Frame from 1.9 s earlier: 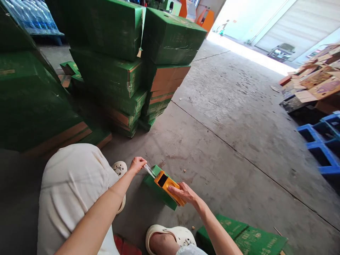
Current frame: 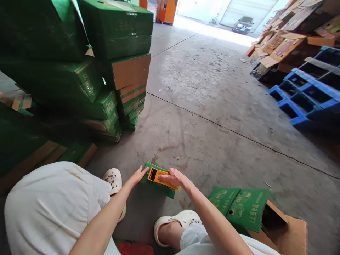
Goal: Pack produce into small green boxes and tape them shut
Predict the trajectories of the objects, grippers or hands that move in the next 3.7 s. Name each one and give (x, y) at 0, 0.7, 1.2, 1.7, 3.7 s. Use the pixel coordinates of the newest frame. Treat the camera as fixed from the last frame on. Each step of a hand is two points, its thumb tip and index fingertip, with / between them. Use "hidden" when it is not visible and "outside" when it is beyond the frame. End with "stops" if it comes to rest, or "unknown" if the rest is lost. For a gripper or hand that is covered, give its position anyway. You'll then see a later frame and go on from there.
orange tape dispenser: (163, 178) (167, 181) (179, 187) (179, 187) (208, 210)
left hand: (146, 167)/(143, 162) (147, 189)/(153, 164) (147, 189)/(153, 164) (159, 195)/(165, 171) (168, 201)/(178, 181)
right hand: (157, 178)/(169, 181) (163, 183)/(173, 189) (171, 188)/(183, 192) (169, 188)/(178, 192) (201, 211)/(215, 219)

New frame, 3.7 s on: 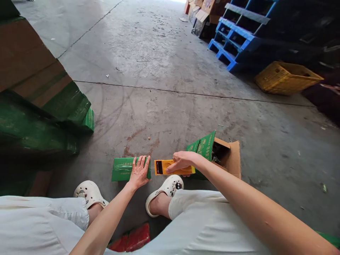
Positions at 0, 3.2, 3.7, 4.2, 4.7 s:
orange tape dispenser: (173, 168) (136, 159) (134, 175) (139, 186) (140, 198)
left hand: (149, 177)/(150, 156) (116, 156)/(112, 155) (126, 156)/(129, 156) (130, 155)/(129, 157) (128, 148)/(127, 151)
right hand: (167, 173)/(180, 172) (132, 154)/(136, 161) (132, 172)/(136, 178) (132, 181)/(138, 189) (133, 192)/(140, 199)

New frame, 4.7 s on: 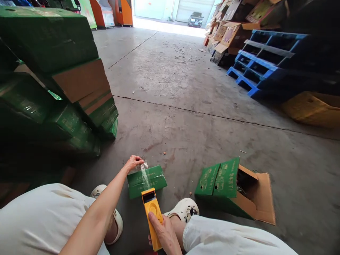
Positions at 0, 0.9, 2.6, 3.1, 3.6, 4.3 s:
orange tape dispenser: (154, 217) (153, 216) (152, 202) (146, 168) (146, 199) (144, 206)
small green cardboard box: (147, 181) (147, 183) (147, 175) (144, 165) (145, 162) (147, 164)
left hand: (145, 162)/(143, 164) (144, 168)/(142, 161) (149, 166)/(146, 154) (138, 177)/(138, 157) stops
right hand: (148, 209)/(152, 219) (148, 207)/(152, 219) (147, 191)/(149, 201) (142, 160)/(142, 168) (143, 188)/(142, 199) (143, 195)/(140, 207)

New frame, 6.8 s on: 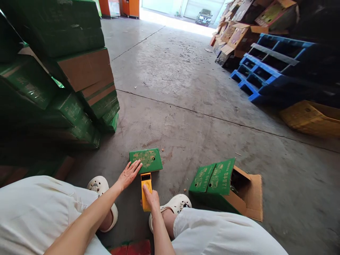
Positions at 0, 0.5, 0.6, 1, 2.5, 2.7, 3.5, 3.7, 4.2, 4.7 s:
orange tape dispenser: hidden (151, 195) (154, 195) (151, 191) (151, 208) (151, 212) (149, 207) (148, 202) (146, 181) (145, 176)
small green cardboard box: (146, 161) (146, 162) (148, 162) (145, 168) (142, 157) (142, 158) (142, 157) (142, 157) (142, 156) (143, 152)
left hand: (132, 172)/(143, 165) (140, 174)/(146, 160) (142, 175)/(147, 161) (136, 170)/(140, 158) (135, 169)/(139, 148) (134, 170)/(139, 149) (135, 170)/(139, 149) (135, 169)/(140, 149) (134, 167)/(140, 147) (136, 164)/(139, 144)

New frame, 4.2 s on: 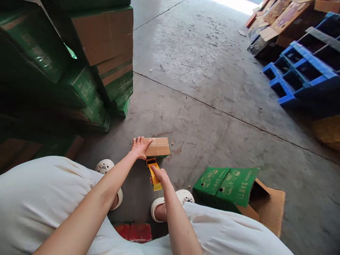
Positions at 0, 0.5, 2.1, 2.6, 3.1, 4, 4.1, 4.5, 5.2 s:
orange tape dispenser: (155, 175) (156, 172) (173, 184) stops
small green cardboard box: (153, 148) (154, 145) (165, 157) (181, 163) (191, 137) hidden hidden hidden hidden
left hand: (144, 158)/(151, 139) (146, 155)/(151, 136) (165, 154)/(158, 137) (176, 157)/(173, 136) (156, 136)/(151, 121) unknown
right hand: (152, 165)/(151, 171) (153, 158)/(153, 165) (171, 155)/(174, 156) (193, 160)/(179, 153) (206, 145)/(187, 126) unknown

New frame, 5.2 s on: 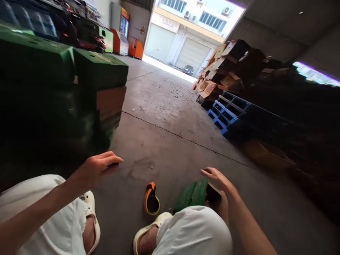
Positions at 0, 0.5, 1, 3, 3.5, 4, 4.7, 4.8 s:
small green cardboard box: (206, 194) (206, 194) hidden (131, 188) (129, 194) (126, 197) (126, 192) (126, 190)
left hand: (118, 163)/(121, 164) (141, 171)/(140, 174) (142, 161)/(136, 168) (121, 187)/(119, 179) (123, 184)/(123, 177) (123, 184)/(124, 178) (122, 181)/(119, 174) (122, 181)/(119, 174)
right hand: (197, 170)/(200, 173) (194, 187)/(199, 195) unknown

